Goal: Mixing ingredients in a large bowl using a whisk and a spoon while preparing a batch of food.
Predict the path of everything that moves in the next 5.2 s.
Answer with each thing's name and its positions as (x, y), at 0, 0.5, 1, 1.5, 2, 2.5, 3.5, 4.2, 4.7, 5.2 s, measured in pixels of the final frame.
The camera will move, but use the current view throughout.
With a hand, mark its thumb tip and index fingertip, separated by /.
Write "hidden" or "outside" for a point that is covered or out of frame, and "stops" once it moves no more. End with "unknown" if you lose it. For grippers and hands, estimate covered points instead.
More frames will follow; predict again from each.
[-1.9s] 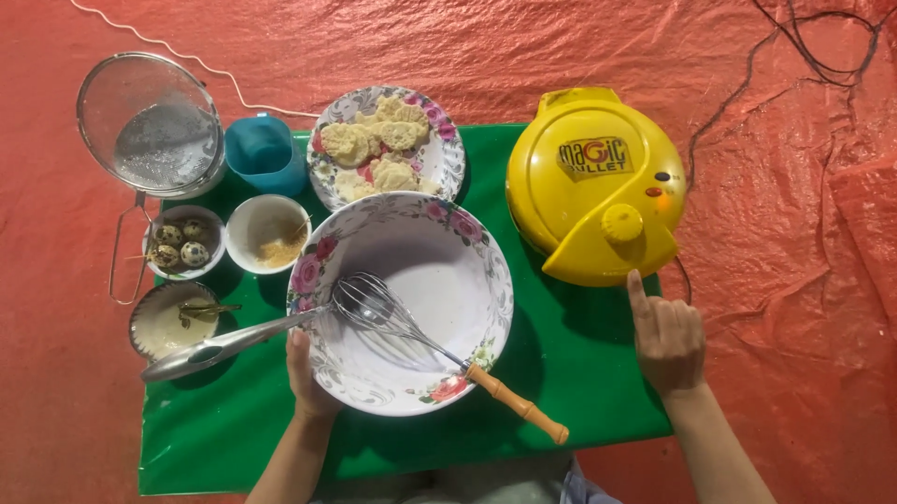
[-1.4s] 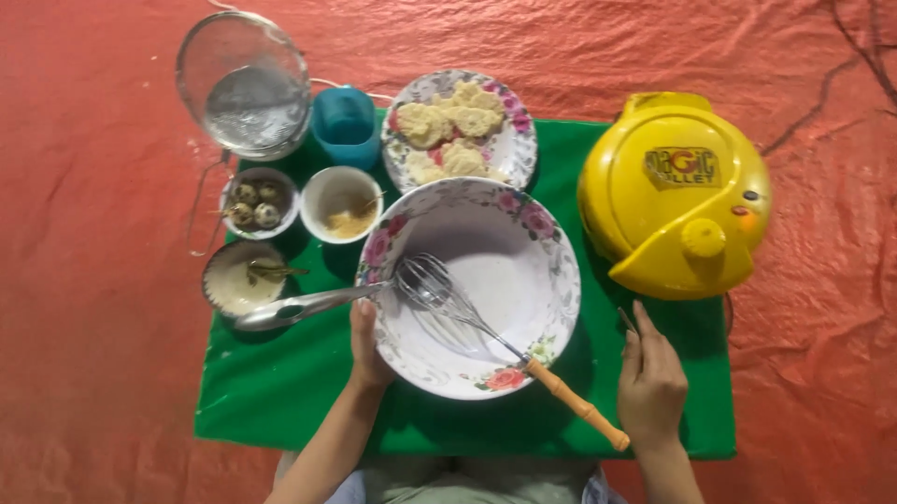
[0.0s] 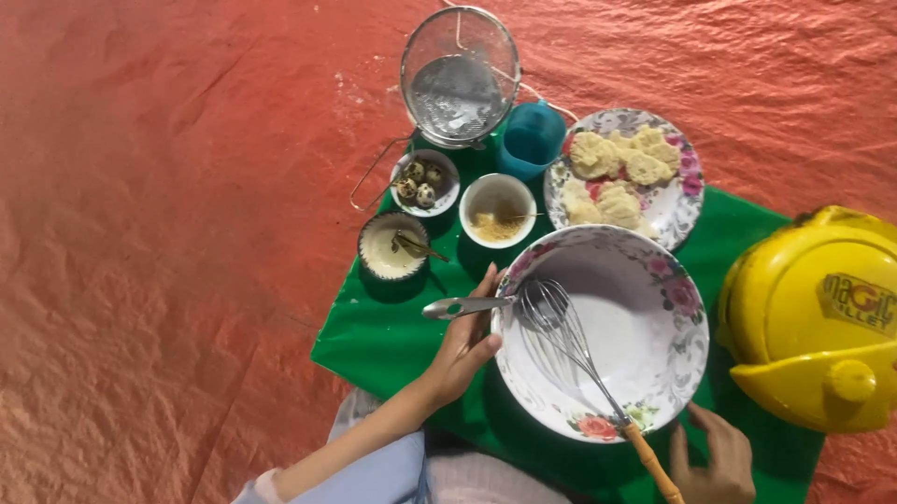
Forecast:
metal mesh sieve: (460, 73) (460, 73) (465, 65) (670, 146) (637, 268) (580, 307) (595, 279) (599, 291) stops
wire whisk with wooden handle: (605, 393) (605, 393) (633, 384) (693, 374) (714, 393) (762, 402) (774, 463) (725, 435) (759, 428) (759, 428)
white bowl of white powder: (454, 104) (454, 104) (454, 104) (454, 104) (454, 104) (454, 104) (454, 104) (454, 104) (451, 108) (437, 86)
long steel serving spoon: (500, 301) (500, 301) (500, 301) (510, 339) (592, 377) (617, 381) stops
left hand: (500, 338)/(494, 273) (324, 205)/(322, 186) (362, 139)/(367, 155) (440, 298)/(469, 283) (505, 321)/(506, 338) (451, 330)/(450, 347) (490, 345)/(479, 345) (403, 234)/(384, 213) (407, 85)/(405, 96) (407, 74)/(405, 78)
right hand: (679, 433)/(692, 406) (660, 444)/(693, 399) (690, 455)/(688, 424) (756, 440)/(735, 422) (773, 444)/(743, 427) (819, 463)/(783, 438) (881, 500)/(819, 487) (797, 474)/(796, 429) unknown

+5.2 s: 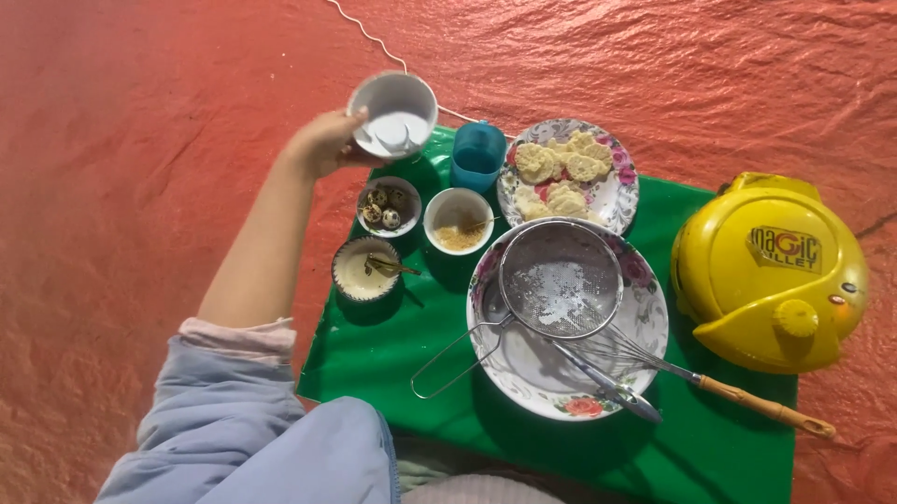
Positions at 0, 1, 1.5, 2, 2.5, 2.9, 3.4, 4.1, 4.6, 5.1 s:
white bowl of white powder: (392, 115) (578, 253) (569, 245) (560, 246) stops
small metal spoon: (402, 144) (613, 289) (609, 261) (626, 257) (603, 260) (614, 256) (616, 248) (634, 245) (618, 243) (616, 255)
left hand: (364, 107)/(364, 112) (534, 235)/(542, 226) (535, 236)/(529, 229) (531, 231)/(526, 227) (532, 232)/(518, 227) (526, 228)/(517, 224) (525, 242)/(525, 235) (521, 245)/(522, 230) (523, 239)/(526, 226) (520, 245)/(523, 224)
right hand: (872, 476)/(834, 443) (608, 304)/(631, 266) (612, 279)/(615, 264) (645, 263)/(634, 253) (645, 260)/(622, 254) (643, 254)/(620, 247) (636, 266)/(622, 254) (641, 264)/(629, 250) (638, 254)/(622, 243) (635, 276)/(625, 259)

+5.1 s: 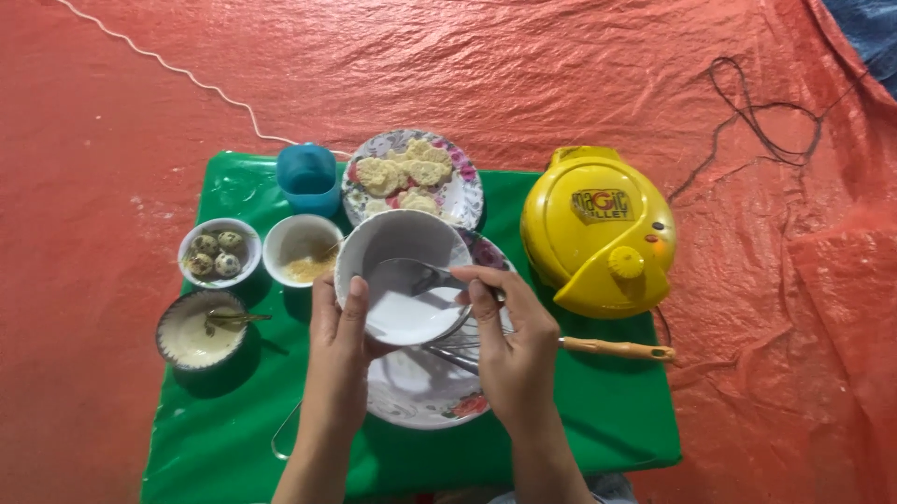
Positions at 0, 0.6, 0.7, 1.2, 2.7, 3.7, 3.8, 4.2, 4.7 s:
white bowl of white powder: (404, 277) (406, 287) (406, 290) (402, 290) (333, 274) (342, 279) (342, 279) (346, 280) (400, 293)
small metal spoon: (440, 276) (453, 282) (456, 277) (446, 278) (509, 274) (483, 256) (457, 287) (498, 280) (474, 286)
left hand: (356, 287)/(365, 263) (353, 289)/(362, 279) (355, 287)/(363, 278) (359, 296)/(357, 277) (289, 296)/(296, 275) (296, 302)/(303, 281) (297, 302)/(303, 280) (301, 303)/(304, 280) (353, 308)/(353, 285)
right hand: (467, 291)/(456, 276) (484, 285)/(464, 275) (484, 278)/(464, 269) (467, 286)/(459, 270) (557, 287)/(542, 277) (505, 307)/(490, 290) (482, 311)/(466, 292) (538, 295)/(529, 278) (521, 311)/(512, 297)

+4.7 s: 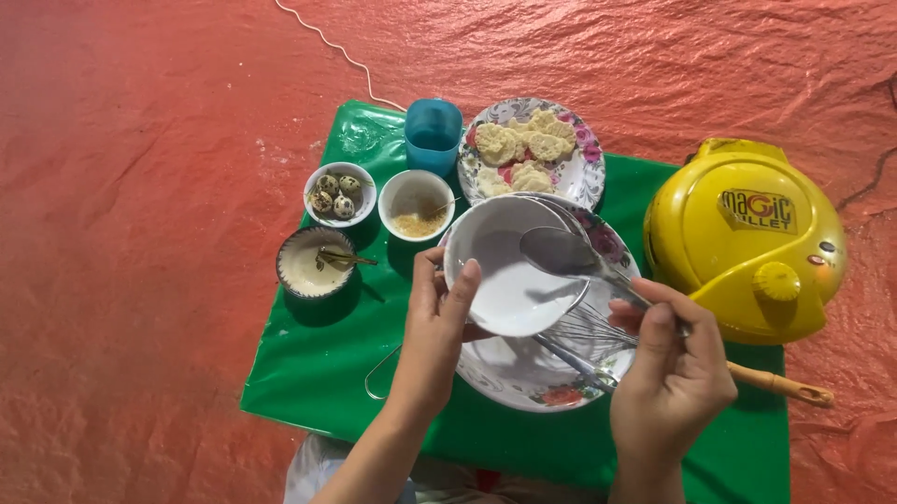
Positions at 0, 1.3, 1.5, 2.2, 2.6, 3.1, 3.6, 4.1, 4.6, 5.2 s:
white bowl of white powder: (516, 265) (438, 224) (437, 226) (453, 234) (452, 234) (454, 234) (455, 245) (457, 240) (461, 242) (465, 243)
small metal spoon: (603, 270) (597, 284) (619, 268) (634, 242) (636, 242) (582, 252) (577, 266) (601, 254) (562, 274) (575, 266)
left hand: (471, 269)/(466, 249) (396, 240)/(402, 222) (391, 240)/(401, 224) (406, 245)/(415, 227) (406, 245)/(415, 229) (404, 245)/(413, 230) (410, 254)/(417, 237) (413, 256)/(418, 238) (417, 257)/(421, 239) (422, 256)/(425, 237)
right hand: (656, 306)/(645, 290) (664, 290)/(645, 285) (673, 287)/(654, 275) (686, 305)/(674, 289) (686, 310)/(678, 297) (613, 289)/(604, 271) (606, 308)/(598, 277) (622, 306)/(615, 280) (600, 309)/(589, 281) (613, 307)/(611, 283)

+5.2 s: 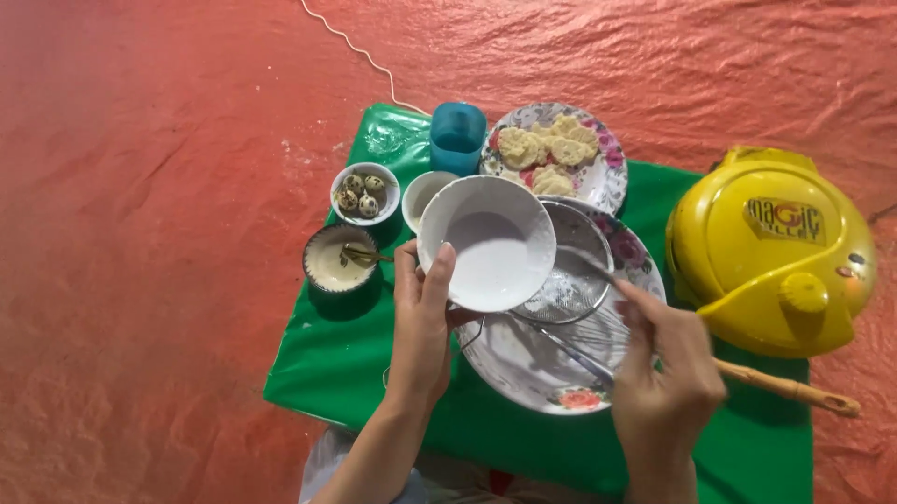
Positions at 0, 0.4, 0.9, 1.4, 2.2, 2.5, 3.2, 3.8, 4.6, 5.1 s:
white bowl of white powder: (486, 244) (493, 239) (545, 274) (555, 279) (514, 261) (318, 146) (347, 111) (366, 117) stops
small metal spoon: (596, 269) (700, 264) (607, 258) (581, 298) (573, 278) (387, 158) (378, 126) (393, 132) stops
left hand: (444, 255)/(447, 237) (452, 252)/(451, 234) (503, 273)/(496, 253) (510, 276)/(508, 262) (461, 255)/(471, 234) (269, 145)/(305, 131) (321, 102)/(336, 121) (339, 107)/(348, 130) (304, 82)/(285, 97) (443, 313)/(413, 286)
right hand: (634, 310)/(632, 286) (753, 326)/(749, 300) (647, 304)/(642, 288) (638, 317)/(620, 303) (683, 326)/(674, 284) (670, 317)/(654, 286) (638, 303)/(633, 285) (645, 300)/(640, 281) (667, 298)/(680, 261) (740, 292)/(700, 255)

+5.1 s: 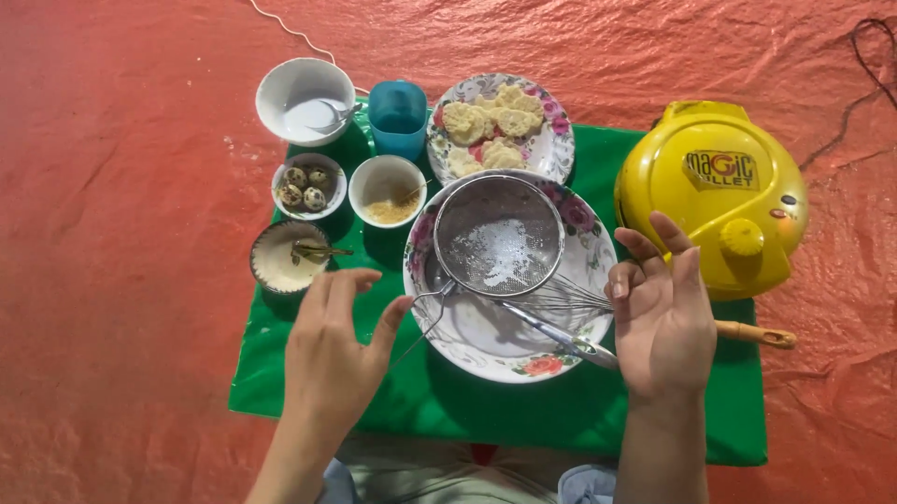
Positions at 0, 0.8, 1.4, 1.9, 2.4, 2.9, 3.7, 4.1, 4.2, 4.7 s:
metal mesh sieve: (499, 235) (499, 235) (499, 235) (499, 235) (499, 235) (492, 243) (534, 254) (523, 229) (516, 225) (504, 225)
wire whisk with wooden handle: (608, 304) (608, 304) (608, 304) (608, 304) (608, 304) (625, 285) (657, 282) (640, 273) (619, 267) (551, 265)
left hand: (406, 302)/(373, 278) (582, 372)/(560, 276) (482, 237)/(451, 198) (485, 230)/(465, 172) (406, 309)/(380, 296) (413, 330)/(399, 363) (428, 327)/(425, 342) (414, 328)/(416, 314) (408, 336)/(413, 316) (404, 329)/(404, 316)
right hand: (695, 250)/(657, 217) (677, 250)/(611, 223) (649, 283)/(632, 214) (563, 262)/(518, 208) (858, 375)/(811, 377) (724, 312)/(700, 294) (765, 314)/(752, 311) (728, 311)/(729, 309) (708, 306)/(716, 307) (678, 292)/(689, 294)

